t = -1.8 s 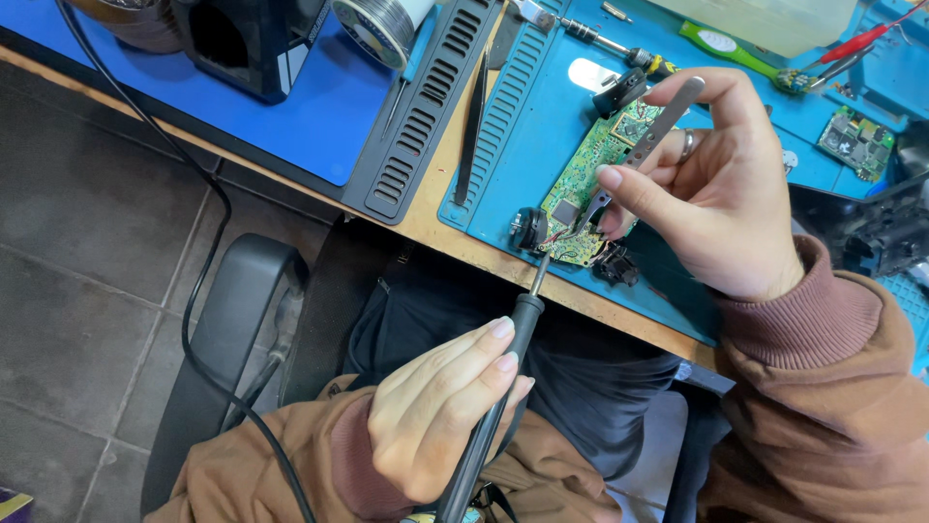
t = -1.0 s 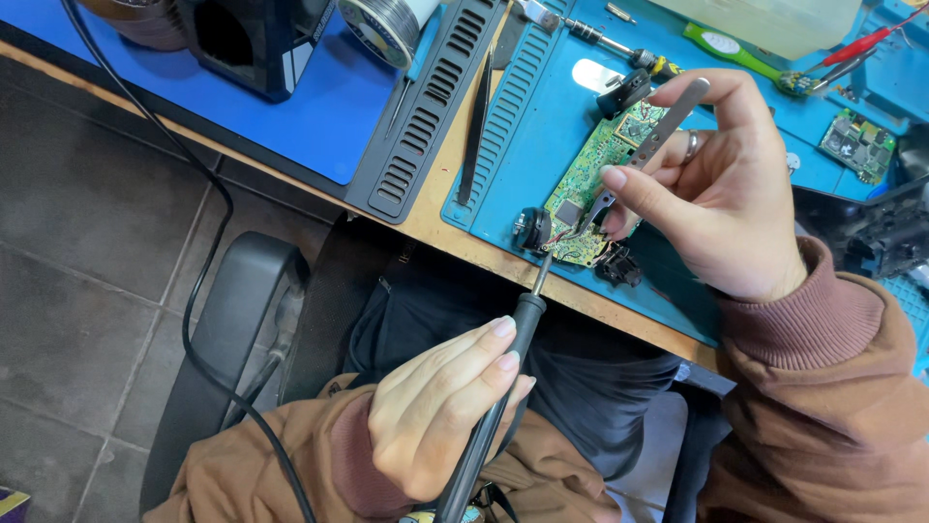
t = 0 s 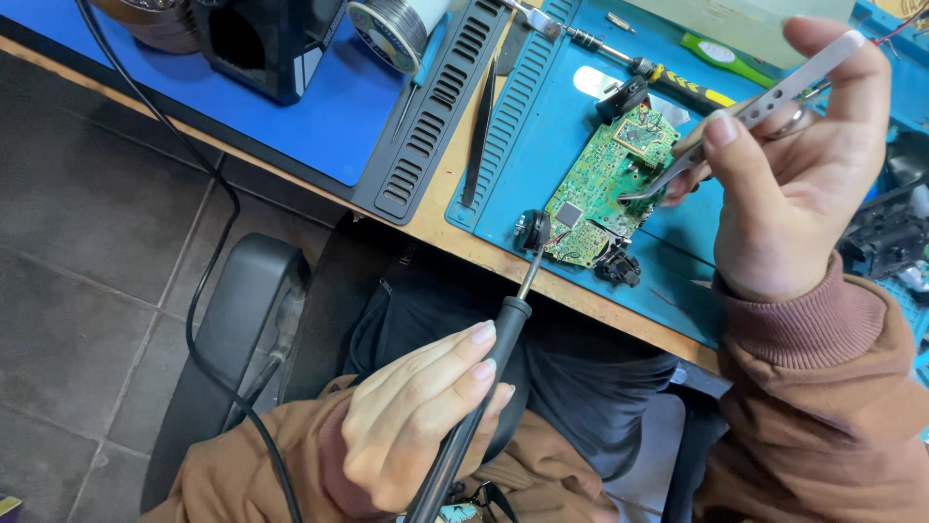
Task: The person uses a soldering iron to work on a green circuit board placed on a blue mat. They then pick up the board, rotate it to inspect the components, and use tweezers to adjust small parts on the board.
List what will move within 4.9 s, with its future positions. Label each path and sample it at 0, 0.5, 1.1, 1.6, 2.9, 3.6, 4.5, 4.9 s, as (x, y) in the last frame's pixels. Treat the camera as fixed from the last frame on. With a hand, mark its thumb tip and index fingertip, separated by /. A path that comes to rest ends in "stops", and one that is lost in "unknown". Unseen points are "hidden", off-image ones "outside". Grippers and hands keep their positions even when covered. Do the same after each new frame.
black soldering iron: (480, 392) (381, 406) outside (1, 5) (120, 24) stops
green game controller circuit board: (610, 186) (610, 186) (610, 186) (610, 186) (610, 186) (610, 186) (614, 180) (621, 165)
silver curved tweezers: (748, 116) (754, 97) (751, 101) (754, 94) (779, 204) (728, 202) stops
left hand: (502, 384)/(484, 367) (416, 394)/(397, 366) outside outside (445, 304)/(436, 287) (503, 255)/(497, 257) (601, 125)/(605, 75) (588, 109)/(606, 58)
right hand: (714, 111)/(789, 41) (724, 91)/(807, 16) (716, 99)/(798, 29) (718, 100)/(798, 29) (784, 219)/(805, 244) (588, 291)/(635, 252) (649, 257)/(669, 230) (691, 228)/(707, 187)

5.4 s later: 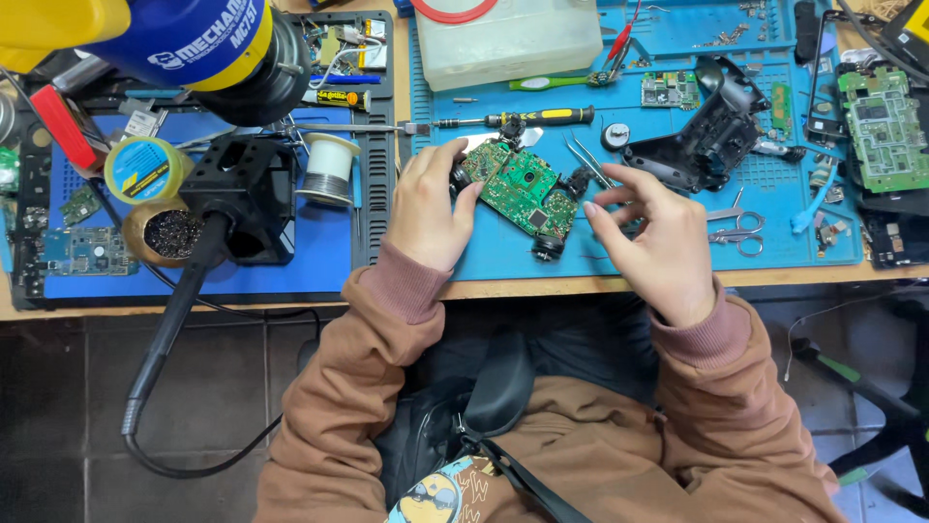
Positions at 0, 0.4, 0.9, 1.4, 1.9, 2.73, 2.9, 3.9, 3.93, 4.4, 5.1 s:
green game controller circuit board: (520, 190) (516, 192) (512, 188) (517, 180) (507, 184) (521, 198) (527, 188) (554, 197) (555, 196) (596, 210) (631, 333)
left hand: (476, 184)/(467, 144) (474, 192)/(467, 157) (471, 203)/(456, 166) (469, 204)/(448, 157) (474, 212)/(455, 163) (468, 228)/(434, 168) (471, 230)/(432, 175) (527, 241)/(490, 204) (526, 241)/(491, 205) (535, 273)/(516, 276) (525, 345)/(519, 380)
right hand: (591, 208)/(601, 172) (545, 255)/(576, 223) (552, 252)/(574, 211) (550, 264)/(600, 200) (534, 291)/(582, 252) (576, 300)/(631, 261) (593, 276)/(642, 232) (607, 244)/(622, 200) (607, 243)/(626, 197) (636, 251)/(698, 208) (676, 347)/(766, 343)

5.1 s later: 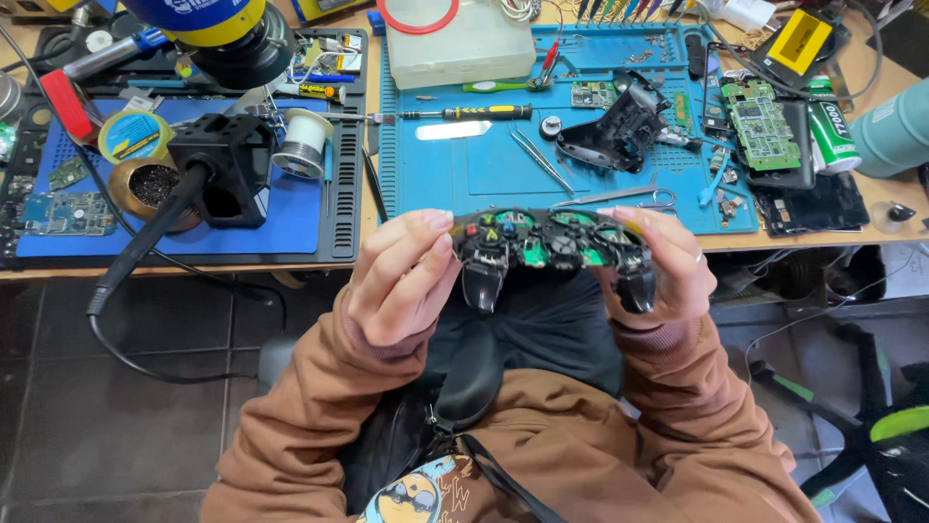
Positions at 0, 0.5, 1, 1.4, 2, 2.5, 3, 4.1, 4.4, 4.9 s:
green game controller circuit board: (549, 243) (575, 268) (551, 329) (562, 370) (565, 392) (565, 396) (563, 401) (480, 201) (466, 197) (458, 192)
left hand: (456, 236)/(444, 241) (489, 321)/(442, 281) (491, 385)/(466, 291) (447, 401)/(481, 330) (444, 411)/(473, 353) (445, 405)/(475, 362) (442, 419)/(472, 370) (439, 207)/(431, 163) (455, 174)/(433, 145) (474, 140)/(454, 116)
right hand: (588, 258)/(647, 232) (613, 323)/(685, 272) (611, 410)/(673, 283) (655, 474)/(683, 310) (731, 462)/(677, 333) (741, 458)/(679, 341) (736, 459)/(680, 351) (516, 260)/(545, 187) (503, 263)/(520, 205) (464, 288)/(481, 217)

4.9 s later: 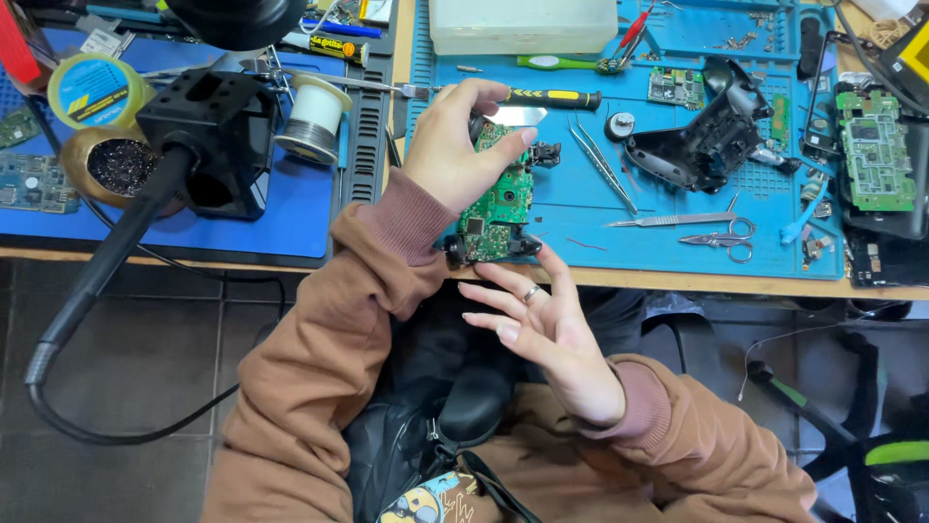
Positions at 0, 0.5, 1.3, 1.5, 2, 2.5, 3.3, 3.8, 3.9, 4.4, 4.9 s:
silver curved tweezers: (602, 166) (602, 166) (602, 166) (602, 166) (602, 166) (602, 166) (634, 187) (618, 234) (609, 233) (580, 229) (573, 224)
left hand: (529, 136)/(507, 99) (536, 154)/(523, 109) (505, 276)/(468, 145) (507, 240)/(477, 154) (520, 237)/(477, 170) (532, 208)/(517, 176) (525, 205)/(520, 182) (523, 211)/(518, 183) (522, 209)/(518, 183) (515, 207)/(517, 181) (513, 202)/(518, 181)
right hand: (504, 330)/(532, 242) (543, 336)/(563, 241) (546, 197)/(550, 154) (544, 179)/(538, 149) (533, 154)/(519, 121) (593, 149)/(611, 135) (604, 164)/(622, 160) (612, 181)/(600, 156) (601, 182)/(588, 158) (578, 190)/(558, 166) (580, 182)/(553, 167)

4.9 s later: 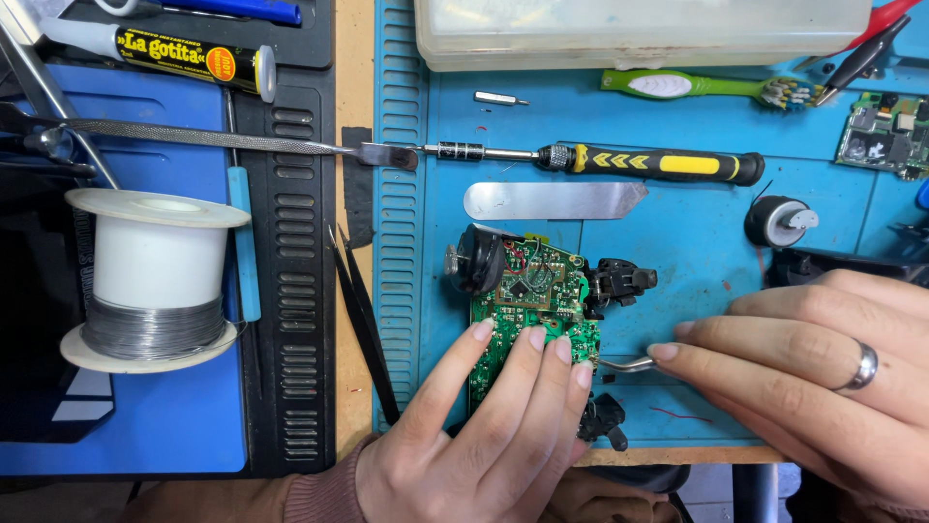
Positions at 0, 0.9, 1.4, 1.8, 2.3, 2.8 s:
silver curved tweezers: (650, 362) (692, 333) (692, 326) (690, 326) (682, 330) (678, 340)
left hand: (588, 457)/(586, 365) (590, 424)/(593, 356) (595, 434)/(595, 356) (597, 430)/(594, 355) (595, 428)/(594, 355) (598, 436)/(597, 358)
right hand: (717, 401)/(657, 342) (692, 373)/(660, 349) (692, 361)/(673, 351) (696, 364)/(674, 353) (692, 377)/(671, 354) (686, 365)/(668, 343)

